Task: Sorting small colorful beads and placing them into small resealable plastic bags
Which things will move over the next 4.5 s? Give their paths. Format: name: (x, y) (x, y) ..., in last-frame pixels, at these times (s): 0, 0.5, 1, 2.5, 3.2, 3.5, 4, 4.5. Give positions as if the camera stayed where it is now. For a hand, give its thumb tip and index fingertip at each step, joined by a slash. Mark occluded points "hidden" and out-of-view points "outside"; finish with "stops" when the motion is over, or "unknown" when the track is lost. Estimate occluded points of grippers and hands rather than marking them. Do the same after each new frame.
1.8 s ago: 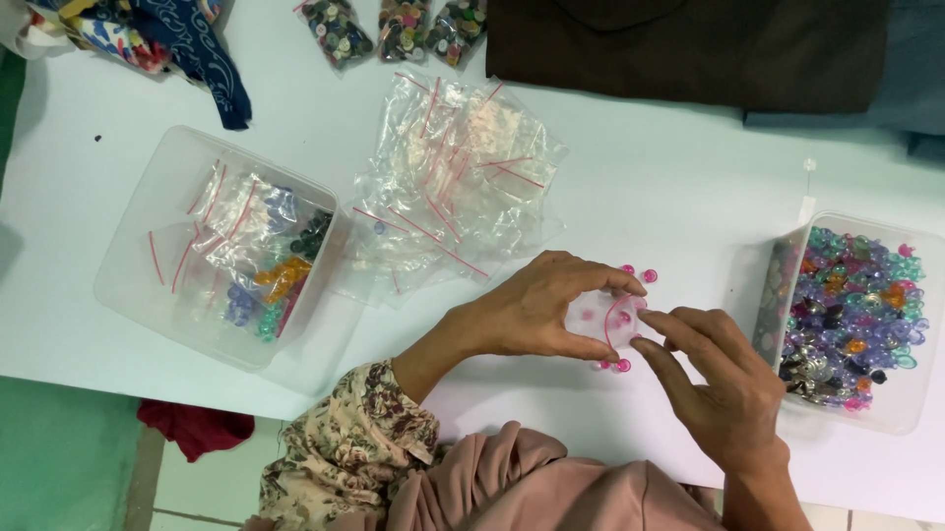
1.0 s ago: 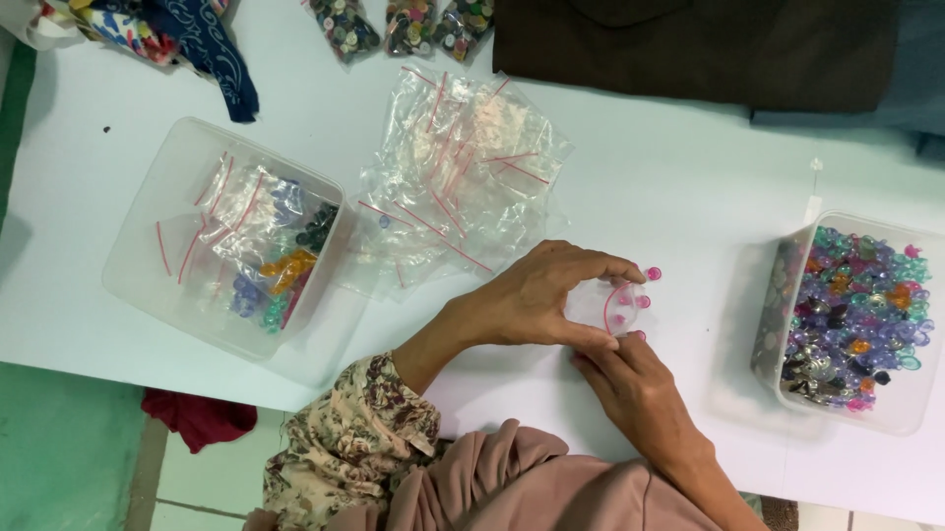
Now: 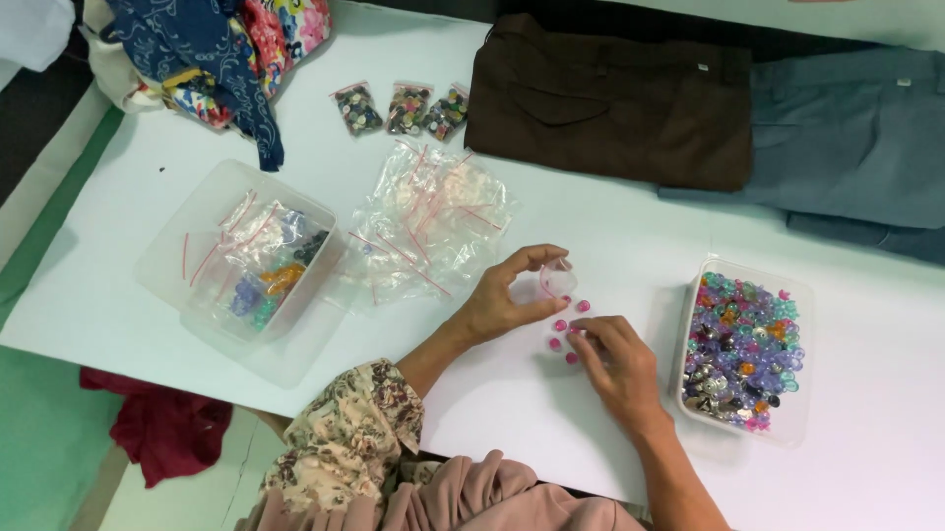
small clear zip bag with red seal line: (552, 280) (539, 278) (540, 279) (546, 282) (530, 270) (536, 277) (555, 290) (542, 274)
pink bead: (583, 305) (583, 305) (583, 305) (583, 305) (566, 322) (580, 306) hidden hidden
left hand: (566, 315)/(564, 252) (565, 292)/(541, 243) (567, 295)/(547, 246) (571, 301)/(560, 250) (560, 291)/(541, 232) (565, 297)/(548, 238) (576, 315)/(568, 259) (563, 296)/(554, 238)
right hand: (572, 333)/(574, 325) (553, 353)/(552, 341) (566, 342)/(574, 323) (590, 280)/(591, 267) (556, 331)/(559, 313) (573, 312)/(568, 301) (599, 287)/(597, 274) (587, 288)/(590, 274)

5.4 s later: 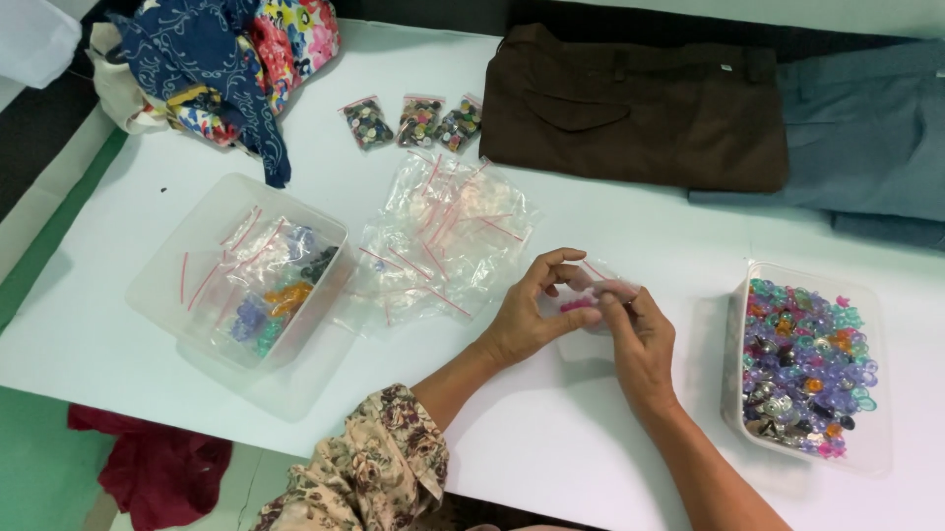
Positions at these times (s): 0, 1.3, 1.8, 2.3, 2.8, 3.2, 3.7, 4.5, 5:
left hand: (597, 318)/(581, 256) (599, 325)/(600, 282) (590, 308)/(587, 282) (589, 303)/(587, 275) (598, 310)/(598, 300) (599, 317)/(595, 311) stops
right hand: (605, 296)/(597, 289) (617, 290)/(609, 288) (607, 296)/(602, 302) (595, 296)/(592, 304) (614, 299)/(612, 302) (597, 310)/(600, 310) (625, 300)/(623, 295) (624, 295)/(619, 294) (607, 304)/(607, 314)

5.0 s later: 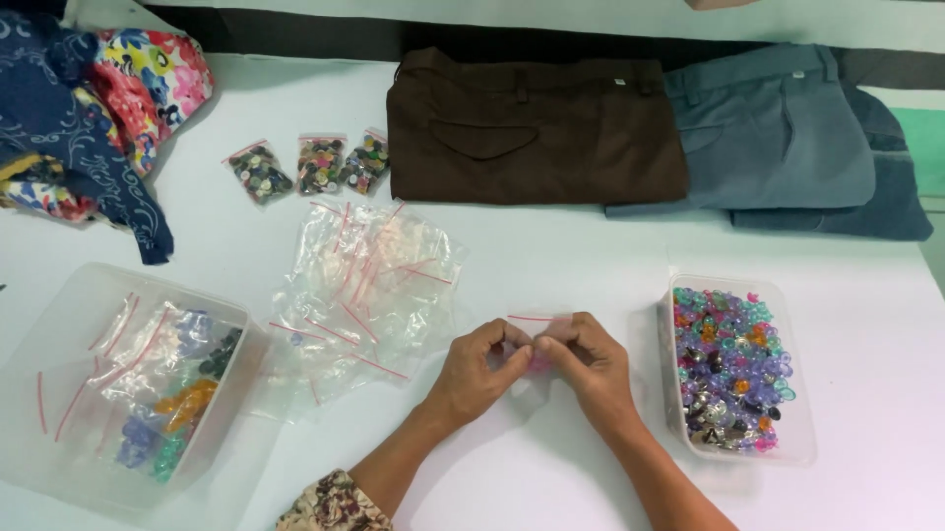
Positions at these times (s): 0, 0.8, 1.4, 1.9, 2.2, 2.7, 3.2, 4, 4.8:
small clear zip bag with red seal line: (537, 336) (527, 339) (526, 343) (526, 344) (531, 351) (533, 351) (526, 349) (521, 343) (517, 354)
right hand: (542, 341)/(543, 350) (536, 354)/(535, 359) (516, 358)/(518, 362) (493, 374)/(497, 366) (512, 360)/(508, 354) (516, 365)/(512, 362) (507, 371)/(511, 367) (545, 344)/(539, 328) (539, 353)/(539, 347)

